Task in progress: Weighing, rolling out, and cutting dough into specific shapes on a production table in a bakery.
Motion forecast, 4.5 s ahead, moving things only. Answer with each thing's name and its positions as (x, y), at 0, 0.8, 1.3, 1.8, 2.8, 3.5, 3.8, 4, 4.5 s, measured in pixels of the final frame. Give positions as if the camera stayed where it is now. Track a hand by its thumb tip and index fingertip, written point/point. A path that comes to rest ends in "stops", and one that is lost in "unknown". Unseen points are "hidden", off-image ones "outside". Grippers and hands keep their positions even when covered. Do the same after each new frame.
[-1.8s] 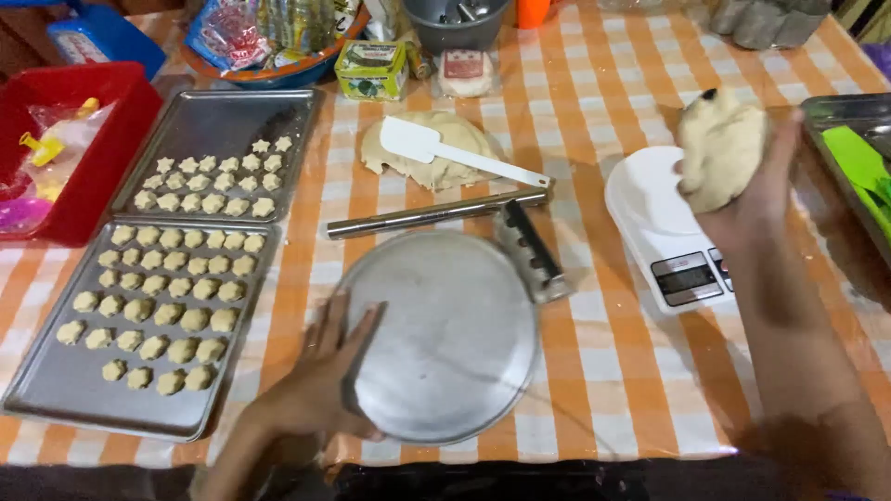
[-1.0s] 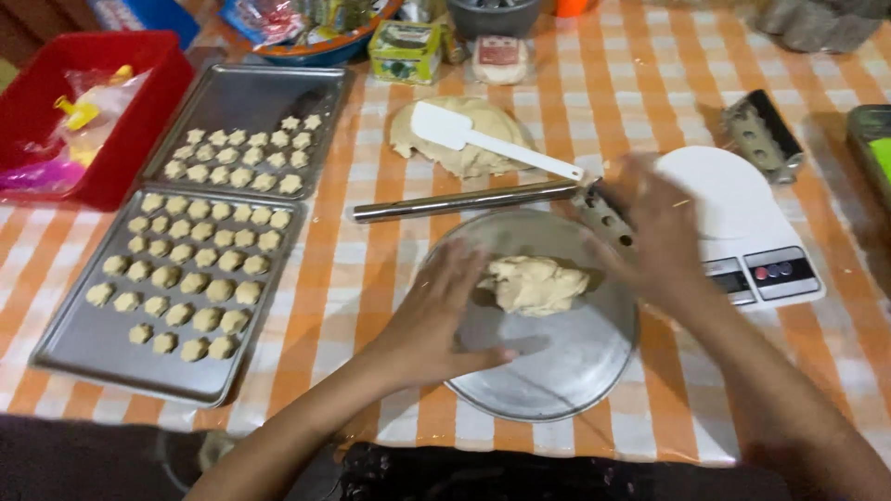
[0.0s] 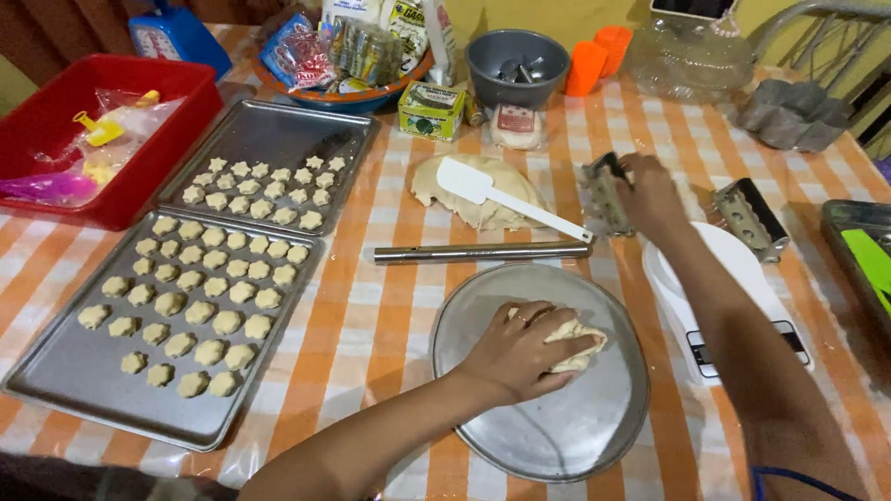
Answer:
small portion of dough: (571, 342) (570, 335) (596, 343) (680, 450) stops
steel rolling pin: (482, 252) (482, 252) (474, 243) (549, 304) (535, 398) (548, 355) (551, 330) (549, 321) (547, 298)
white spatula: (504, 198) (573, 165) (580, 200) stops
left hand: (574, 371)/(592, 339) (572, 370)/(592, 350) (583, 388)/(602, 330) (502, 302)/(459, 302) (506, 471)/(461, 367) (521, 306)/(487, 283) (516, 278)/(489, 265) (508, 262)/(486, 249) (494, 225)/(485, 227)
right hand: (618, 181)/(621, 165) (603, 198)/(602, 184) (546, 262)/(543, 247) (637, 327)/(640, 303) outside/(628, 409) (620, 339)/(621, 361) (618, 311)/(618, 324) (622, 298)/(620, 300) (621, 263)/(623, 269)

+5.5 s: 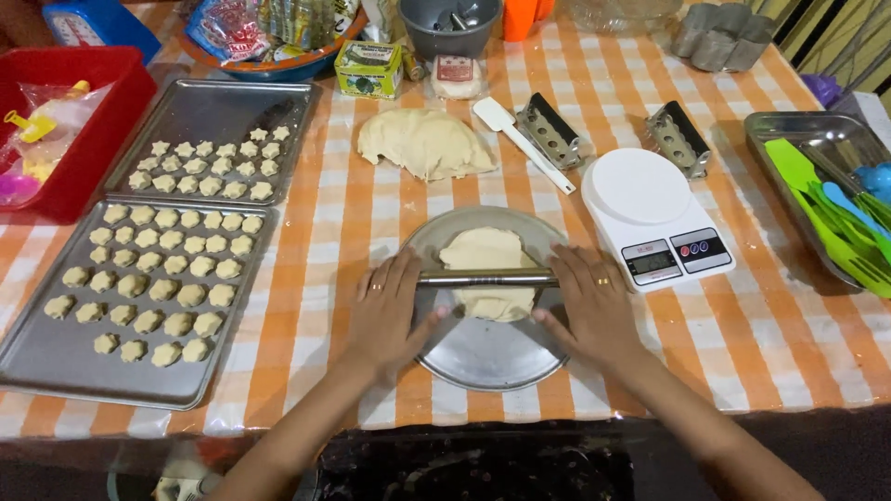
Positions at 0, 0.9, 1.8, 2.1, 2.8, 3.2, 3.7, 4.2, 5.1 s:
steel rolling pin: (486, 278) (487, 276) (496, 313) (487, 300) (456, 286) (440, 290) (450, 286) (483, 275) (443, 229)
left hand: (442, 311)/(420, 264) (468, 313)/(420, 264) (489, 389)/(438, 334) (501, 409)/(440, 339) (484, 391)/(453, 334) (463, 392)/(436, 337) (498, 392)/(492, 333) (502, 394)/(515, 336) (426, 326)/(411, 283)
right hand: (531, 311)/(550, 261) (536, 279)/(541, 221) (545, 334)/(553, 261) (494, 294)/(494, 218) (393, 255)/(392, 202) (351, 254)/(351, 209) (376, 251)/(372, 218) (508, 207)/(482, 189) (537, 327)/(556, 266)

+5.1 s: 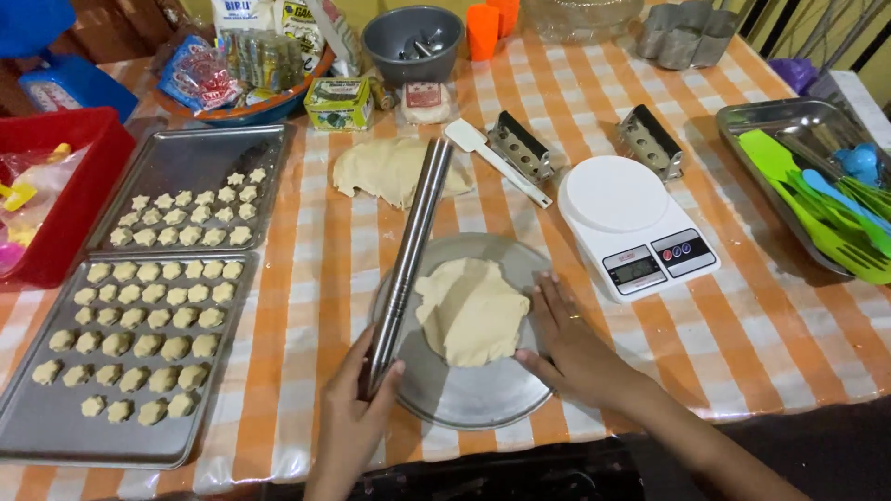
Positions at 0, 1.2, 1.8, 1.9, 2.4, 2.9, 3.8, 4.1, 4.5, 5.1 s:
steel rolling pin: (409, 264) (471, 345) (480, 338) (481, 336) (480, 333) (472, 320) (484, 308) (492, 312) (498, 302) (505, 293)
left hand: (399, 366)/(382, 322) (405, 326)/(429, 263) (461, 240)/(448, 212) (469, 239)/(460, 214) (479, 238)/(477, 214) (489, 217)/(480, 224) (458, 221)/(443, 241) (463, 224)/(456, 238) (475, 206)/(472, 218) (497, 198)/(490, 207)
right hand: (517, 353)/(532, 287) (528, 383)/(511, 338) (519, 388)/(520, 340) (516, 391)/(519, 340) (524, 388)/(516, 345) (532, 384)/(526, 348) (535, 361)/(539, 331) (516, 373)/(543, 317) (533, 350)/(555, 310) (570, 312)/(561, 303)

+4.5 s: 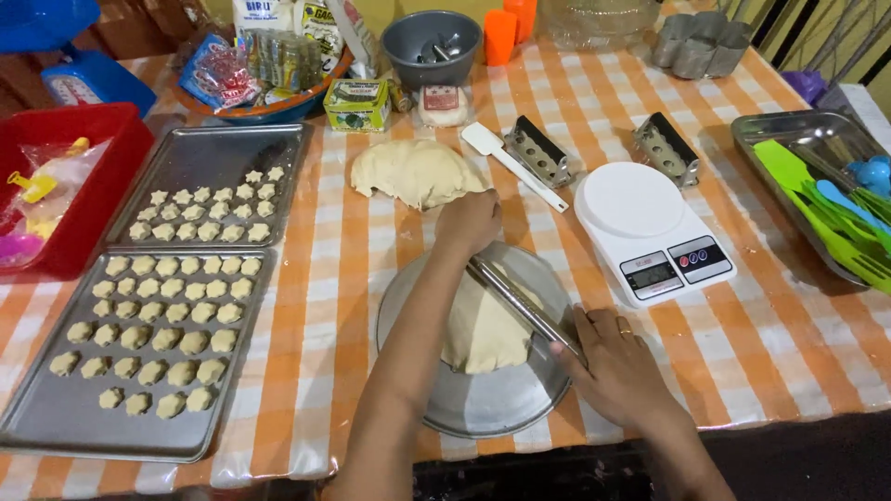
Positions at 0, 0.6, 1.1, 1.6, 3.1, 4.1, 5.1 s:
steel rolling pin: (518, 301) (525, 292) (525, 292) (489, 312) (472, 336) (464, 275) (475, 306)
left hand: (495, 206)/(491, 217) (518, 198)/(511, 207) (510, 179)/(518, 190) (457, 257)/(465, 243) (465, 393)/(406, 329) (414, 248)/(378, 242) (432, 326)/(398, 279)
right hand: (555, 348)/(575, 309) (593, 311)/(582, 303) (594, 315)/(584, 310) (516, 402)/(539, 335) (537, 296)/(556, 308) (482, 180)/(489, 180) (495, 255)/(511, 284)

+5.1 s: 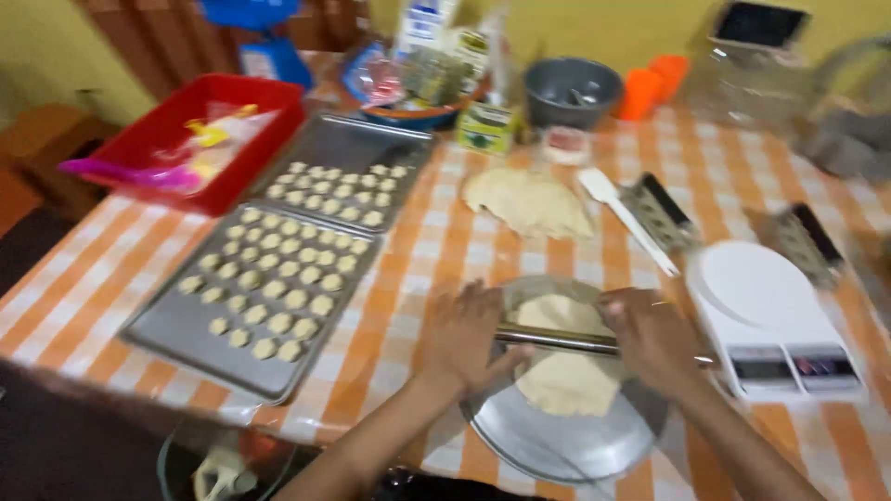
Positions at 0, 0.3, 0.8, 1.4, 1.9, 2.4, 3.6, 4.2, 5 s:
steel rolling pin: (578, 344) (584, 379) (591, 396) (584, 401) (580, 396) (576, 407) (564, 376) (566, 346) (567, 349)
left hand: (533, 350)/(504, 295) (529, 441)/(499, 344) (547, 462)/(489, 365) (536, 457)/(490, 380) (553, 433)/(530, 378) (512, 385)/(498, 384) (516, 349)/(494, 307) (541, 310)/(515, 290) (534, 329)/(522, 294)
right hand: (614, 300)/(616, 333) (628, 441)/(612, 370) (656, 475)/(625, 403) (634, 463)/(623, 410) (613, 445)/(610, 378) (649, 376)/(657, 394) (610, 372)/(632, 324) (608, 312)/(626, 303) (606, 336)/(616, 307)

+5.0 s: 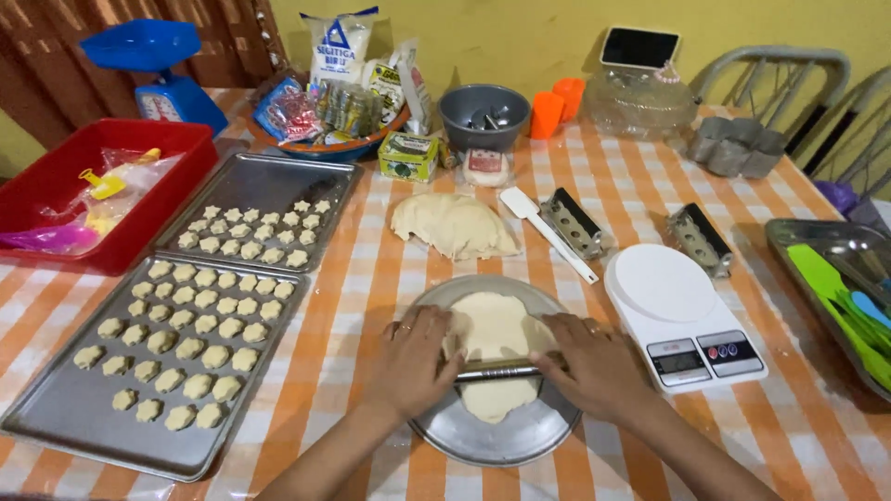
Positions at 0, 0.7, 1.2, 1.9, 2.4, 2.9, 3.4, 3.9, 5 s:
steel rolling pin: (497, 369) (489, 342) (497, 344) (491, 311) (489, 296) (493, 314) (501, 340) (500, 373) (495, 353)
left hand: (463, 353)/(451, 319) (453, 308)/(439, 291) (454, 326)/(442, 299) (440, 248)/(429, 263) (428, 220)/(419, 232) (454, 249)/(446, 259) (470, 305)/(458, 316) (475, 345)/(455, 313) (471, 292)/(447, 269)
right hand: (529, 352)/(538, 321) (515, 291)/(529, 303) (524, 307)/(542, 297) (527, 245)/(541, 264) (522, 216)/(531, 236) (540, 235)/(544, 251) (528, 284)/(535, 287) (526, 363)/(538, 323) (518, 328)/(530, 297)

